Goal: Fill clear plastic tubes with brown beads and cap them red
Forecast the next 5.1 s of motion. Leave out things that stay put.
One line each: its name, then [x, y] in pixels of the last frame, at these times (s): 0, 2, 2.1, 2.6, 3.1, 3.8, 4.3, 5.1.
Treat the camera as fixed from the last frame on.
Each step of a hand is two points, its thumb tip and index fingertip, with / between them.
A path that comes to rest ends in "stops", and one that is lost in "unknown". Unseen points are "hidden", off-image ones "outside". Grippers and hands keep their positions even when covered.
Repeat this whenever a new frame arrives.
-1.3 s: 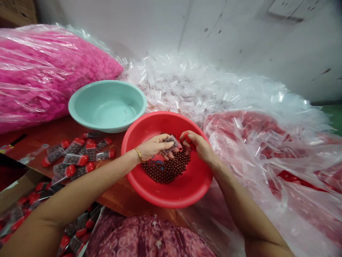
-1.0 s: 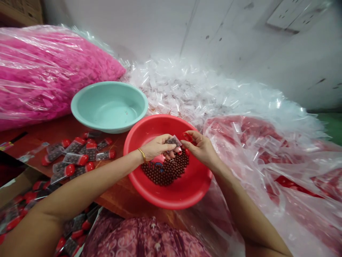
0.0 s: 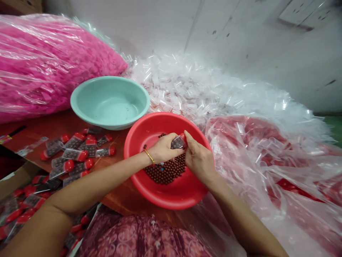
red cap: hidden hidden hidden hidden hidden [189, 104] [190, 116] [191, 148]
right hand: [188, 147]/[182, 132] [163, 143]/[166, 139] [164, 147]/[163, 142] [181, 154]/[175, 136] [189, 136]/[184, 129] [182, 109]/[182, 109] [171, 128]/[171, 125] [179, 149]/[176, 149]

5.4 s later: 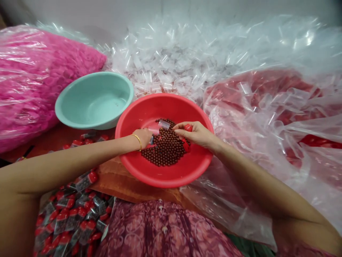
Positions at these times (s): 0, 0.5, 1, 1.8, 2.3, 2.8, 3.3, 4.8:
clear plastic tube: [150, 140] [153, 139] [184, 150] [166, 131] [166, 134] [165, 132] [174, 142] hidden
red cap: [188, 128] [189, 126] [192, 123] [176, 123] [171, 124] [169, 125] [183, 137] hidden
left hand: [151, 145]/[150, 140] [152, 136]/[152, 139] [181, 158]/[184, 152] [172, 141]/[173, 133] [168, 144]/[170, 138] [170, 140]/[168, 137] [173, 152]/[170, 148] unknown
right hand: [174, 131]/[172, 133] [174, 129]/[172, 131] [177, 125]/[176, 127] [177, 125]/[173, 127] [180, 134]/[168, 123] [177, 134]/[166, 119] [181, 109]/[165, 115] [179, 133]/[181, 131]

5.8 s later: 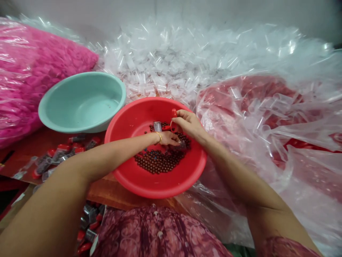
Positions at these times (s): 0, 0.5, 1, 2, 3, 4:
clear plastic tube: [146, 135] [158, 130] [157, 132] [152, 130] [154, 130] [159, 142]
red cap: [174, 113] [181, 117] [164, 123] [181, 117] [164, 124] [165, 139]
right hand: [174, 120]/[174, 121] [177, 116]/[178, 118] [165, 123]/[168, 132] [168, 117]/[170, 123] [169, 130]/[161, 124] [170, 147]/[158, 133]

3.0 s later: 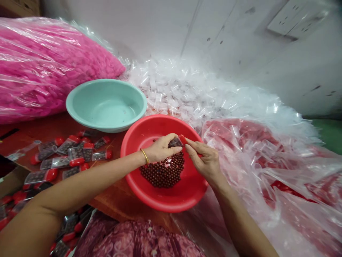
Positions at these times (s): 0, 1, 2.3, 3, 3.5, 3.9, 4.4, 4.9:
clear plastic tube: [175, 143] [175, 154] [99, 146] hidden hidden hidden hidden hidden
red cap: [183, 140] [182, 153] [110, 142] hidden hidden hidden hidden hidden
clear plastic tube: [165, 140] [165, 140] [165, 140] [165, 142] [156, 142] [156, 143] stops
red cap: hidden hidden hidden [185, 140] [192, 135] stops
left hand: [181, 148]/[179, 145] [178, 162]/[176, 158] [117, 147]/[112, 146] [166, 147]/[162, 142] [161, 141]/[156, 137] [156, 142]/[159, 140] [153, 147]/[156, 145] [154, 147]/[157, 142]
right hand: [186, 146]/[180, 140] [183, 161]/[178, 147] [178, 139]/[175, 137] [183, 144]/[184, 147] [188, 140]/[187, 144] stops

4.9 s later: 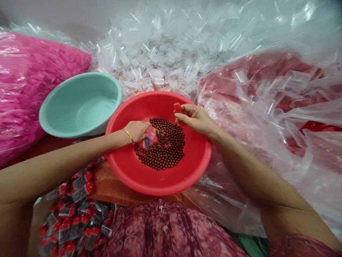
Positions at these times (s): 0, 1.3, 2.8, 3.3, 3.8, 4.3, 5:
clear plastic tube: [149, 131] [179, 150] [154, 144] [152, 139] [161, 146] [158, 149] [159, 153]
red cap: [177, 108] [179, 107] [152, 130] [152, 133] [165, 138] [162, 143] [159, 148]
left hand: [147, 134]/[149, 128] [175, 154]/[183, 151] [157, 155]/[157, 149] [155, 147]/[156, 142] [165, 158]/[161, 149] [162, 161]/[156, 156] [160, 163]/[155, 158]
right hand: [173, 115]/[176, 117] [175, 114]/[178, 116] [150, 140]/[151, 133] [152, 136]/[150, 133] [168, 146]/[164, 141] [163, 147]/[154, 133] [162, 154]/[151, 138]

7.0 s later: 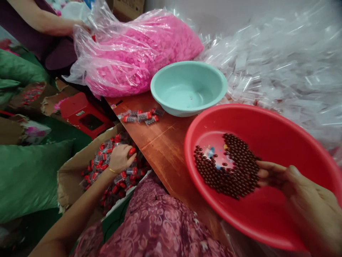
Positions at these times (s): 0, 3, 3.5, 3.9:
red plastic basin: [262, 175] [255, 182] [255, 179] [254, 177]
left hand: [135, 154]/[132, 149] [190, 152]/[184, 142] unknown
right hand: [283, 164]/[260, 165] [319, 124]/[325, 114] [282, 113]/[290, 96] [321, 107]/[324, 93]

